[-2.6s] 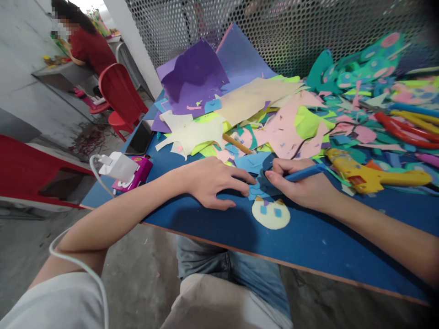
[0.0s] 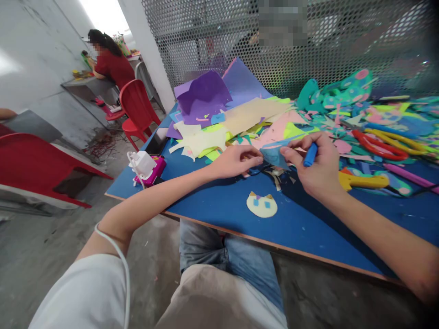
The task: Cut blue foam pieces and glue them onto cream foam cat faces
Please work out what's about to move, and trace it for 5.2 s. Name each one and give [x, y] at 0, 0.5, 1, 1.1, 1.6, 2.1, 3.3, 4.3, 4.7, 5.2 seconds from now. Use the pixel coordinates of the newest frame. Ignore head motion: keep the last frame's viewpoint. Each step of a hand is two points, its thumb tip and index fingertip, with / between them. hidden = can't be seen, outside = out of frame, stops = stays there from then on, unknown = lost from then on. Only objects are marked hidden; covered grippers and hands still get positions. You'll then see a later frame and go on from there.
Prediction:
blue pen: [311, 154] [308, 172] [309, 196] [306, 196] [299, 205] [299, 207] [326, 185] [287, 185] [302, 181] [293, 187]
blue foam piece with drawn outlines: [276, 154] [271, 173] [272, 195] [272, 196] [268, 199] [269, 201] [284, 172] [238, 146] [239, 140] [242, 141]
cream foam cat face: [262, 206] [262, 206] [262, 206] [262, 206] [262, 206] [262, 206] [262, 206] [264, 194] [269, 186] [264, 195]
left hand: [264, 160]/[261, 160] [262, 179]/[254, 182] [261, 202]/[256, 204] [258, 203]/[254, 205] [254, 206]/[247, 202] [252, 205]/[257, 200] [266, 193]/[263, 185] [242, 140]/[235, 144] [236, 141]/[234, 145] [237, 145]/[236, 147]
right hand: [279, 152]/[305, 148] [276, 171]/[300, 168] [279, 204]/[298, 195] [278, 204]/[297, 195] [273, 206]/[290, 200] [275, 210]/[292, 207] [286, 186]/[316, 177] [270, 194]/[278, 189] [277, 186]/[294, 176] [272, 194]/[285, 185]

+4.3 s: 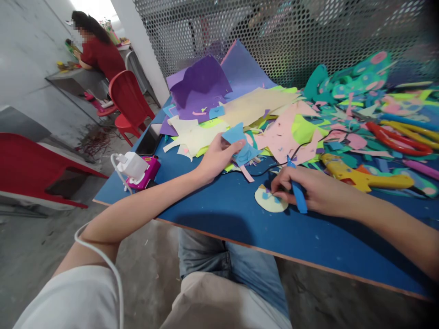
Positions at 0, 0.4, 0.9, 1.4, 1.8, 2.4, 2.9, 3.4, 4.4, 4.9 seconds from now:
blue pen: [297, 188] [316, 185] [305, 191] [298, 198] [319, 178] [294, 197] [295, 193] [350, 150] [315, 159] [316, 154]
blue foam piece with drawn outlines: [240, 144] [241, 137] [245, 138] [249, 195] [249, 199] [245, 201] [246, 205] [245, 180] hidden hidden
cream foam cat face: [271, 199] [278, 190] [271, 200] [271, 210] stops
pink foam sheet: [283, 134] [283, 134] [283, 134] [283, 134] [283, 134] [283, 134] [283, 134] [286, 136] [289, 127] [289, 123]
left hand: [245, 137]/[236, 141] [238, 138]/[236, 143] [239, 143]/[238, 145] [247, 188]/[256, 194] [244, 193]/[259, 200] [240, 195]/[252, 203] [241, 200]/[256, 207] [241, 179]/[248, 182] [290, 170]/[293, 158] [291, 164]/[293, 164]
right hand: [277, 198]/[287, 192] [286, 189]/[306, 178] [280, 199]/[295, 188] [276, 203]/[289, 195] [286, 184]/[306, 176] [272, 202]/[282, 199] [273, 198]/[287, 191] [320, 147]/[335, 143] [306, 163]/[306, 164] [312, 158]/[301, 156]

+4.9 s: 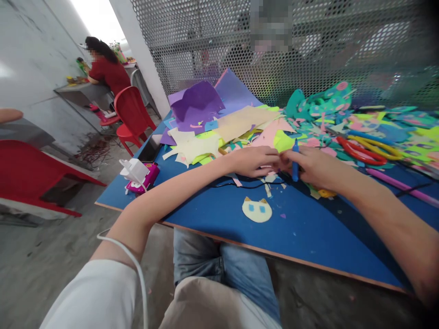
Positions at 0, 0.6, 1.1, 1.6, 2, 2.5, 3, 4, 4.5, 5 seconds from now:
blue pen: [295, 163] [301, 163] [300, 164] [303, 162] [293, 164] [292, 164] [292, 164] [291, 178] [286, 181] [285, 177]
blue foam piece with drawn outlines: hidden hidden hidden hidden hidden hidden [221, 173] [220, 171] [220, 172] [230, 149]
left hand: [273, 171]/[276, 171] [278, 176]/[283, 176] [279, 174]/[282, 176] [274, 168]/[278, 169] [274, 176]/[262, 179] [269, 173]/[258, 176] [263, 167]/[256, 170] [224, 171]/[224, 160] [224, 168]/[223, 162] [233, 143]/[229, 142]
right hand: [292, 166]/[284, 165] [297, 164]/[294, 163] [291, 164]/[294, 164] [290, 163]/[293, 165] [289, 166]/[283, 161] [292, 165]/[281, 161] [289, 165]/[279, 160] [274, 174]/[265, 172] [269, 177]/[261, 176] [265, 178]/[259, 167]

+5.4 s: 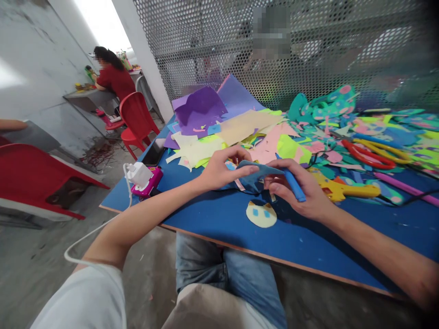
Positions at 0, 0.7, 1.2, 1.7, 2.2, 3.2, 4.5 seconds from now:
blue pen: [292, 182] [315, 168] [338, 181] [327, 186] [316, 190] [299, 201] [295, 203]
blue foam piece with drawn outlines: [257, 175] [284, 169] [298, 178] [290, 199] [283, 219] [282, 222] [284, 223]
cream foam cat face: [261, 215] [261, 215] [262, 216] [231, 204] hidden hidden hidden
left hand: [259, 170]/[248, 165] [264, 175]/[258, 166] [261, 231]/[257, 206] [232, 217]/[227, 195] [250, 226]/[254, 215] [243, 238]/[251, 216] [242, 236]/[250, 215]
right hand: [268, 184]/[266, 170] [279, 164]/[287, 174] [294, 169]/[303, 181] unknown

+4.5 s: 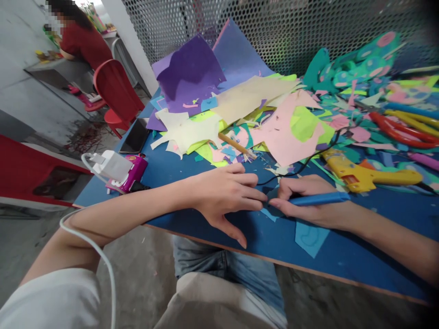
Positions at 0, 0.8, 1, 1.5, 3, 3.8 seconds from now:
blue pen: [316, 198] [320, 192] [327, 186] [323, 192] hidden [365, 161]
blue foam piece with drawn outlines: [299, 224] [297, 221] [297, 218] [296, 220] [296, 221] [283, 173]
left hand: [245, 240]/[254, 212] [243, 238]/[256, 214] [243, 239]/[256, 214] [242, 238]/[256, 213] [256, 212]/[252, 189] [256, 66]/[253, 102]
right hand: [267, 201]/[289, 208] [273, 195]/[300, 206] [272, 189]/[302, 202] [275, 191]/[301, 202] unknown

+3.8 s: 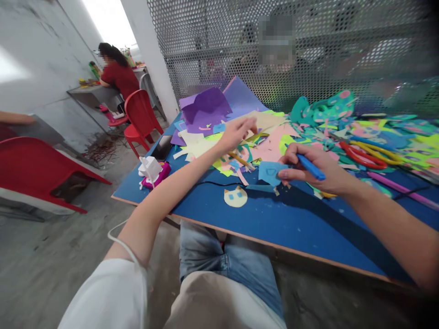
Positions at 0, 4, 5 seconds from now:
blue pen: [309, 166] [347, 164] [347, 164]
blue foam piece with drawn outlines: [270, 175] [252, 131] [245, 131]
silver scissors: hidden [279, 160] [277, 169]
left hand: [253, 112]/[253, 131] [250, 131]/[238, 143] [241, 129]/[239, 141]
right hand: [277, 175]/[296, 164] [265, 173]/[276, 174] [268, 183]/[274, 185]

